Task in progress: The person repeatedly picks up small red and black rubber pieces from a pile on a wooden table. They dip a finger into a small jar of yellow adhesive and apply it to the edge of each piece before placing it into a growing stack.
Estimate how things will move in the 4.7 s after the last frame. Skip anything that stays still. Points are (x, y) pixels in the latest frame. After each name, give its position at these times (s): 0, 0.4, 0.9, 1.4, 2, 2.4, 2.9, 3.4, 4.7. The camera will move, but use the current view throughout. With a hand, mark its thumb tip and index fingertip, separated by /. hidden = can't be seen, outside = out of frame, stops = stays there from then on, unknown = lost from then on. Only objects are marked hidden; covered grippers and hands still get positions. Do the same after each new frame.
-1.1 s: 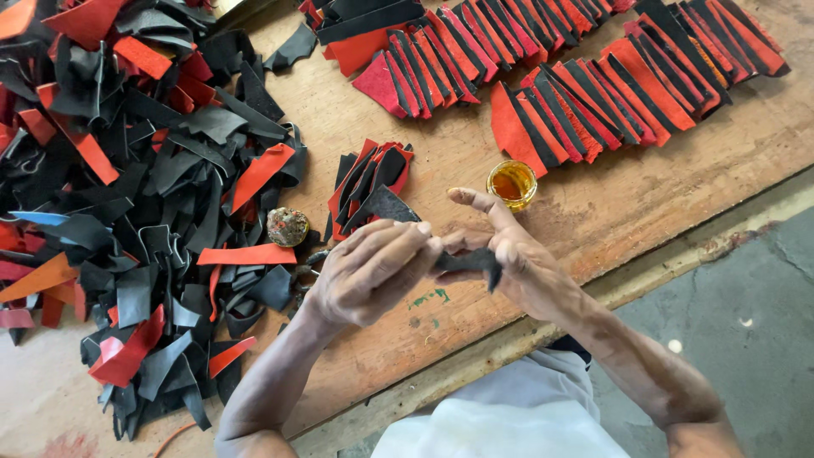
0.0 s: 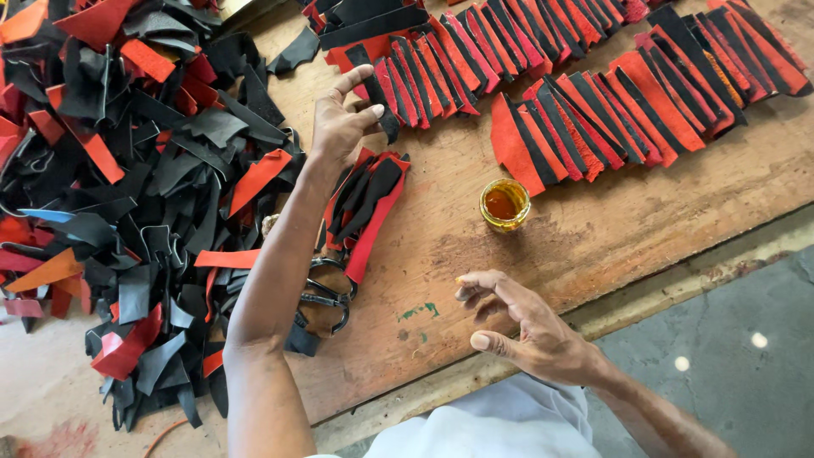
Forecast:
black rubber strip: (374, 92) (386, 94) (390, 100) (383, 110) stops
long pinkish-red rubber strip: (373, 229) (373, 229) (373, 229) (373, 229) (373, 229) (373, 229) (373, 229) (391, 273) (423, 255)
left hand: (384, 104)/(373, 63) (390, 109)/(387, 79) (395, 113)/(386, 84) (387, 127)/(376, 86) (332, 219)/(293, 175) (347, 262)/(318, 213) (415, 196)/(352, 123) (410, 242)/(372, 187) (406, 259)/(404, 257)
right hand: (470, 340)/(460, 281) (472, 338)/(464, 283) (474, 341)/(465, 284) (470, 347)/(459, 291) (454, 343)/(452, 266) (442, 329)/(443, 249) (443, 327)/(443, 246) (502, 296)/(505, 220) (523, 252)/(515, 207)

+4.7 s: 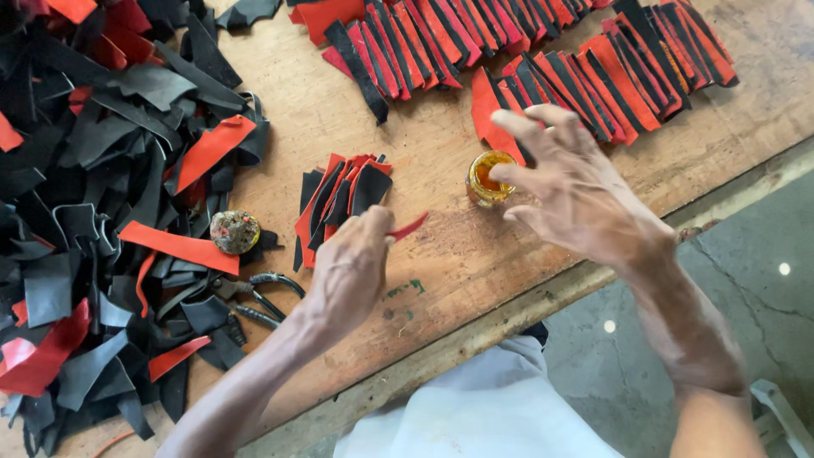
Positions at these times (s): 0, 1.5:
left hand: (386, 236)/(384, 233) (394, 253)/(402, 189)
right hand: (505, 224)/(498, 179) (428, 295)/(423, 203)

